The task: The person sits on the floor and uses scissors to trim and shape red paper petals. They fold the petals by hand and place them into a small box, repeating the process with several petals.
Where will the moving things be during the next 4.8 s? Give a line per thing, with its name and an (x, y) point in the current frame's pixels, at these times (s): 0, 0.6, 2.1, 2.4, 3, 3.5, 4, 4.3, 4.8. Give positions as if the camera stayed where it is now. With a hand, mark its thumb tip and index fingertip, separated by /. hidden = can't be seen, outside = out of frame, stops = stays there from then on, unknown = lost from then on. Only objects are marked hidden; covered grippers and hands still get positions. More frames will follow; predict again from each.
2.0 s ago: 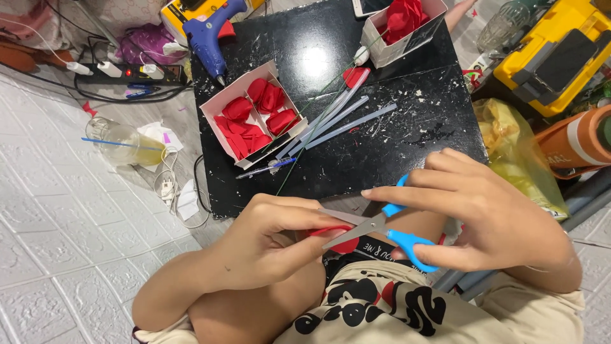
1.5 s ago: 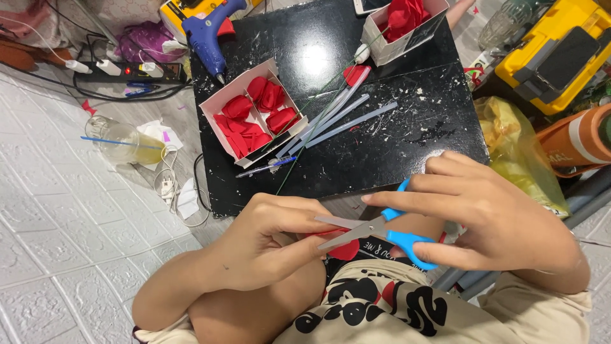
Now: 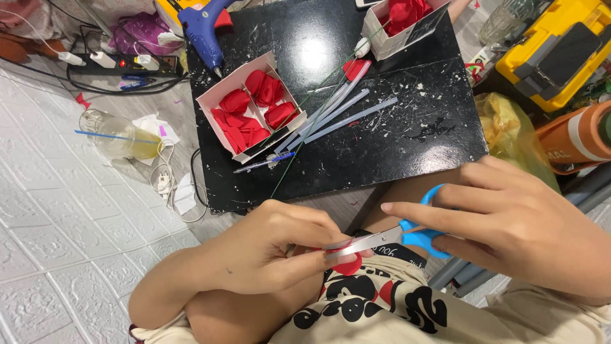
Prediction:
blue-handled scissors: (401, 232) (402, 232) (353, 167) (360, 172) (351, 234) (350, 289) (505, 211) (478, 229) (445, 251)
red paper petal: (345, 261) (340, 262) (316, 240) (326, 228) (337, 211) (333, 278) (331, 237) (327, 244) (329, 244)
left hand: (339, 255)/(348, 263) (335, 252)/(356, 253) (317, 236)/(352, 236) (327, 240)/(346, 228) (339, 213)/(351, 210) (332, 281)/(348, 282) (328, 237)/(343, 238) (328, 247)/(340, 247) (329, 248)/(344, 245)
right hand: (426, 244)/(389, 202) (437, 234)/(392, 201) (360, 178)/(358, 165) (366, 185)/(365, 171) (344, 246)/(333, 213) (387, 305)/(329, 283) (489, 221)/(504, 210) (441, 229)/(445, 230) (439, 242)/(436, 244)

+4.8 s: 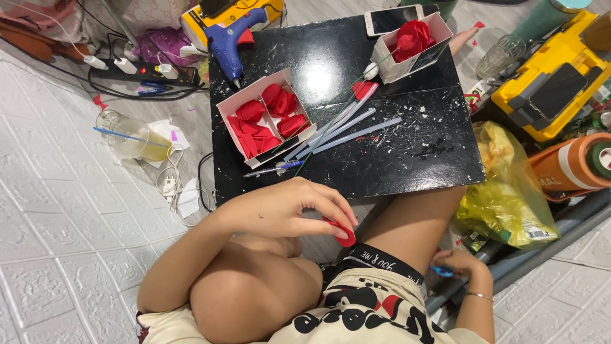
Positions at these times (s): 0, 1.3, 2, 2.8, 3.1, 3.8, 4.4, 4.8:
blue-handled scissors: (442, 270) (394, 215) (391, 211) (387, 207) (377, 210) (355, 215) (382, 207) (383, 215)
red paper petal: (344, 234) (338, 181) (348, 208) (350, 206) (341, 211) (344, 207) stops
left hand: (344, 238)/(357, 236) (339, 187)/(354, 146) (340, 206)/(369, 186) (339, 202)/(364, 176) (338, 210)/(365, 188) (330, 207)/(355, 154) (334, 204)/(359, 173) (336, 204)/(354, 197)
right hand: (436, 261)/(433, 263) (370, 218)/(365, 169) (371, 217)/(369, 212) (367, 202)/(358, 201) (359, 214)/(343, 209) (358, 211)/(345, 198) (363, 208)/(354, 213) (358, 206)/(345, 201)

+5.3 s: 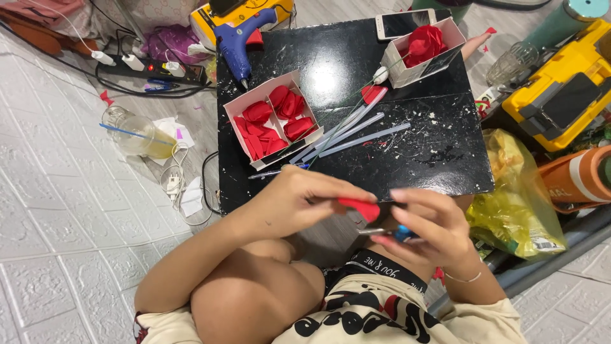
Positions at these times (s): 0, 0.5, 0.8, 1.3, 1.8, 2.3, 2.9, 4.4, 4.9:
blue-handled scissors: (397, 232) (396, 220) (395, 232) (403, 226) (383, 208) (369, 195) (356, 186) (426, 230) (413, 238)
red paper petal: (361, 208) (368, 213) (354, 206) (360, 205) (361, 203) (242, 122) (222, 154) (336, 242) (361, 258)
small black table: (351, 117) (351, 117) (351, 117) (351, 117) (351, 117) (351, 117) (341, 110) (363, 96) (363, 96)
left hand: (348, 205)/(371, 196) (353, 208)/(376, 204) (342, 201)/(367, 196) (343, 200)/(367, 195) (346, 198)/(364, 191) (245, 132)/(253, 119) (218, 157)/(218, 149) (322, 245)/(340, 233) (354, 245)/(374, 237)
right hand: (376, 231)/(393, 211) (390, 223)/(384, 231) (371, 235)/(386, 204) (384, 223)/(386, 231) (365, 202)/(358, 197) (366, 182)/(368, 170) (354, 171)/(359, 163) (414, 249)/(415, 198) (390, 250)/(373, 242)

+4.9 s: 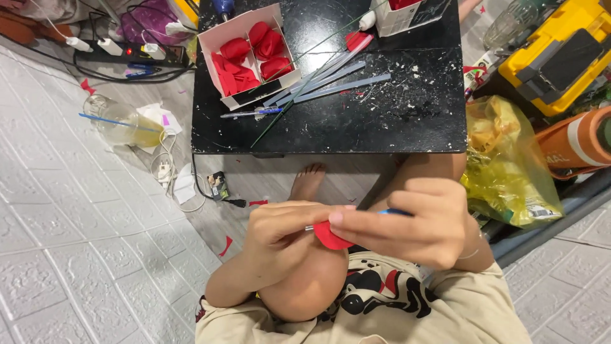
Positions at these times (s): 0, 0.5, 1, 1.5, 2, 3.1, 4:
blue-handled scissors: (384, 213) (369, 226) (368, 208) (367, 239) (326, 221) (398, 231) (339, 217)
red paper petal: (331, 236) (338, 221) (342, 217) (339, 223) (343, 228) (340, 202) (356, 223)
left hand: (325, 223)/(346, 214) (328, 225)/(336, 213) (317, 214)/(344, 199) (329, 217)/(340, 211) (331, 216)/(343, 219) (316, 202)/(343, 192) outside
right hand: (359, 227)/(343, 219) (342, 238)/(333, 195) (355, 220)/(342, 217) (339, 238)/(335, 218) (349, 231)/(337, 224) (367, 252)/(372, 249) (361, 221)/(355, 213)

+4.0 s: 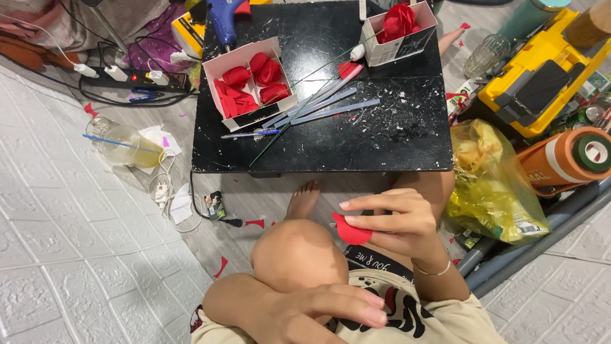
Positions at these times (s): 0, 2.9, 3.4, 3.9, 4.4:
blue-handled scissors: (336, 226) hidden hidden (392, 252) (389, 247)
red paper petal: (351, 230) (375, 266) (366, 266) (279, 241) (310, 234)
left hand: outside (353, 258)/(377, 257) (346, 259)/(369, 256) (278, 249)/(306, 225) (307, 234)/(327, 221)
right hand: (356, 229)/(351, 222) outside/(407, 328) (332, 264)/(332, 244) (408, 225)/(392, 240) (392, 240)/(376, 202)

